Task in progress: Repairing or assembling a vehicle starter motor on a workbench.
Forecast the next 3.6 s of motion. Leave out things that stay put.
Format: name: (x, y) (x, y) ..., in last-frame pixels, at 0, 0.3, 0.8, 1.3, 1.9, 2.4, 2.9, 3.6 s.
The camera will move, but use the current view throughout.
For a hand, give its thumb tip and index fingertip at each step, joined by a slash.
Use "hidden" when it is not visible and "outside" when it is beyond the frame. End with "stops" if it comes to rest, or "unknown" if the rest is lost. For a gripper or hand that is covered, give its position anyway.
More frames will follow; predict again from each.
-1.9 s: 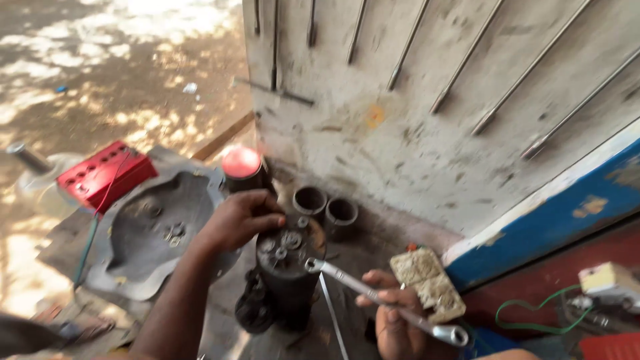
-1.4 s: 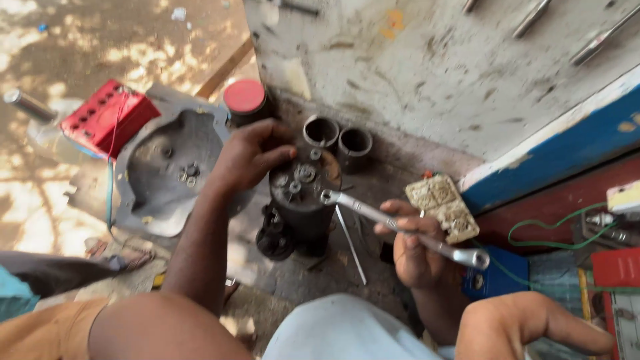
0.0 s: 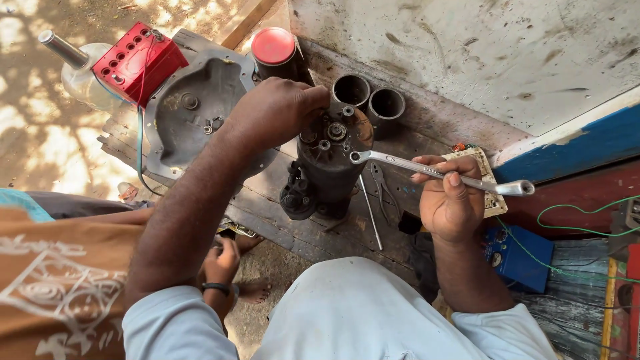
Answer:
silver offset ring spanner: (440, 172) (447, 179) (453, 179) stops
left hand: (321, 115)/(328, 103) (317, 119)/(331, 106) (320, 118)/(324, 111) (306, 133)/(321, 110) (319, 116)/(321, 110) (319, 119)/(318, 112) (322, 119)/(316, 108) (292, 182)/(328, 197)
right hand: (453, 177)/(443, 169) (463, 184)/(452, 172) (474, 185)/(464, 174) stops

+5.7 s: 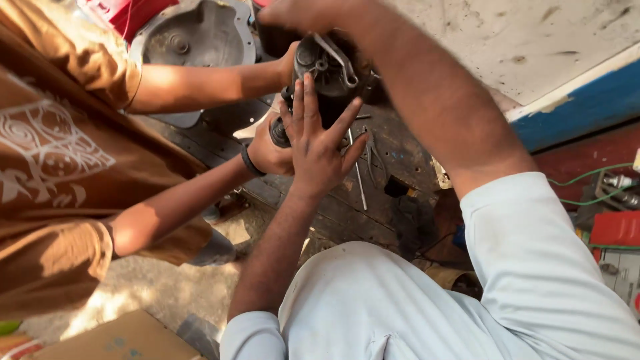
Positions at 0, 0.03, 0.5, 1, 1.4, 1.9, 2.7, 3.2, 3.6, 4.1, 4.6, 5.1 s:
silver offset ring spanner: (329, 54) (326, 52) (406, 101) (398, 111) (391, 119) (330, 27) (436, 101) (425, 125) (395, 133) (395, 130) (397, 124) (400, 109)
black starter motor: (328, 85) (328, 79) (325, 62) (327, 58) (325, 67) (336, 66) (331, 77) (334, 78) (337, 74) (330, 76) (330, 66) (329, 64)
left hand: (364, 134)/(356, 103) (361, 134)/(354, 107) (345, 94)/(335, 57) (350, 104)/(345, 77) (335, 96)/(322, 74) (354, 97)/(339, 74) (358, 99)/(352, 77) (359, 93)/(351, 86) (358, 98)/(352, 86) (354, 99)/(339, 86) (351, 99)/(334, 76) (353, 102)/(327, 67)

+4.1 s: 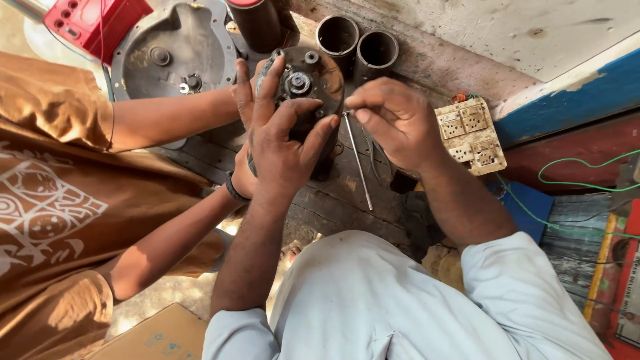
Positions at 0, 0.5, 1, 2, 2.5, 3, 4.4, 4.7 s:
black starter motor: (302, 98) (299, 89) (297, 88) (297, 92) (300, 92) (300, 90) (308, 118) (308, 118)
small steel nut: hidden (317, 94) (312, 96) (322, 104) (321, 105) (318, 100) hidden (323, 226)
left hand: (332, 119)/(315, 106) (329, 120)/(308, 96) (332, 123)/(297, 88) (330, 113)/(316, 102) (328, 116)/(314, 102) (321, 114)/(314, 96) (282, 164)/(318, 169) (323, 231)/(322, 222)
right hand: (359, 113)/(352, 104) (321, 110)/(326, 97) (320, 113)/(320, 92) (337, 101)/(331, 87) (339, 98)/(335, 84) (335, 111)/(326, 91) (340, 162)/(334, 142) (328, 231)/(329, 221)

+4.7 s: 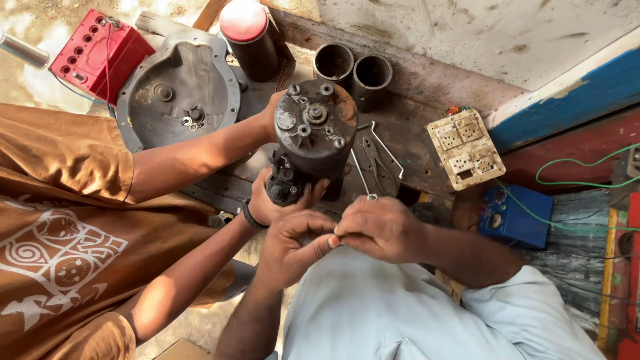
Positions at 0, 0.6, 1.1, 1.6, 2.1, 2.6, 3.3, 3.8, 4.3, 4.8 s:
black starter motor: (312, 135) (312, 135) (312, 135) (312, 135) (341, 137) (346, 130) (342, 145) (335, 142) (348, 147) (350, 148)
dark steel pliers: (374, 160) (374, 160) (374, 160) (374, 160) (374, 160) (374, 160) (386, 150) (389, 149) (427, 171) (422, 184)
left hand: (336, 242)/(334, 233) (177, 100)/(170, 104) (143, 74)/(135, 56) (287, 188)/(253, 161) (318, 172)/(300, 136) (318, 171)/(302, 143) (321, 183)/(288, 137) (327, 186)/(294, 160) (348, 220)/(304, 186) (328, 233)/(316, 193)
right hand: (340, 240)/(341, 230) (368, 228)/(366, 215) (389, 228)/(389, 217) (379, 226)/(377, 212) (392, 228)/(392, 207) (404, 181)/(404, 170) (391, 174)/(402, 155) (391, 173)/(403, 153) (423, 183)/(417, 179) (414, 209)/(404, 204)

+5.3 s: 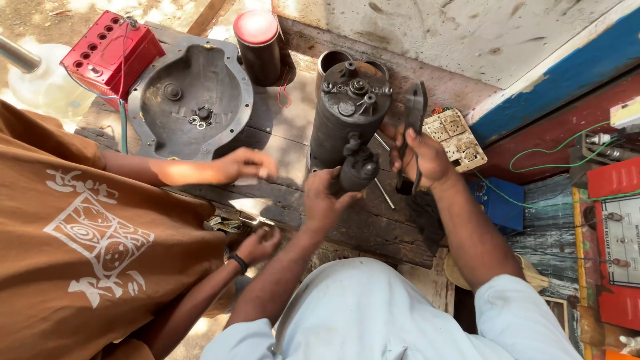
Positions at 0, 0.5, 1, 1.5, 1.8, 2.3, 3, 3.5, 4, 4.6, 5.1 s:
black starter motor: (348, 118) (353, 112) (349, 108) (340, 103) (345, 101) (321, 106) (330, 105) stops
dark steel pliers: (413, 122) (414, 97) (402, 97) (394, 178) (383, 193) (382, 204) (393, 219) (387, 219) (414, 230) (387, 199) (369, 184)
short dark metal chisel: hidden hidden hidden hidden hidden hidden hidden hidden hidden (404, 42) (391, 45)
left hand: (361, 198)/(340, 171) (382, 178)/(356, 161) (407, 148)/(331, 121) (366, 140)/(308, 95) (376, 141)/(327, 89) (326, 133)/(305, 90) (289, 219)/(277, 211) (330, 228)/(326, 214) (347, 188)/(343, 187) (399, 57)/(401, 43) (387, 57)/(392, 44)
right hand: (413, 131)/(402, 142) (416, 102)/(408, 119) (412, 100)/(401, 115) (398, 172)/(387, 173) (392, 189)/(386, 194) (389, 204)/(380, 201) (390, 216)/(384, 214) (385, 222)/(384, 222) (417, 236)/(414, 235) (398, 200)/(388, 197) (385, 182)/(372, 179)

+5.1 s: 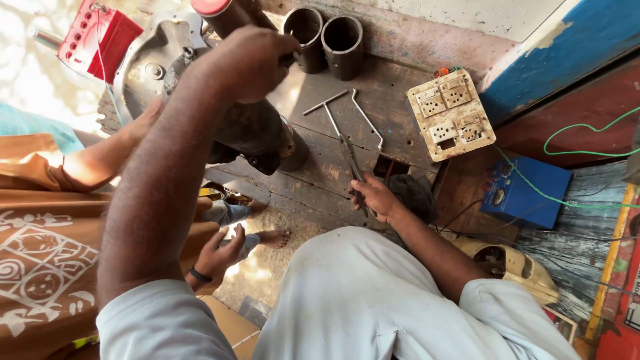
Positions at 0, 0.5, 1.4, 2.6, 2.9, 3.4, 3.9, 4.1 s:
dark steel pliers: (355, 170) (336, 138) (348, 107) (359, 121) (356, 114) (355, 113) (367, 108) (334, 106)
short dark metal chisel: (292, 52) (296, 73) (302, 85) (306, 71) (309, 79) (311, 81) (320, 89) (317, 89)
left hand: (284, 73)/(298, 47) (290, 86)/(297, 77) (295, 98)/(295, 90) (307, 85)/(312, 79) (308, 90)/(321, 81) (308, 93)/(317, 85) (311, 99)/(318, 93) (310, 97)/(313, 92)
right hand: (354, 181)/(346, 174) (340, 162)/(332, 149) (332, 126)/(344, 93) (358, 131)/(365, 107) (353, 131)/(361, 103) (353, 130)/(362, 103) (353, 132)/(361, 97) (354, 132)/(367, 97)

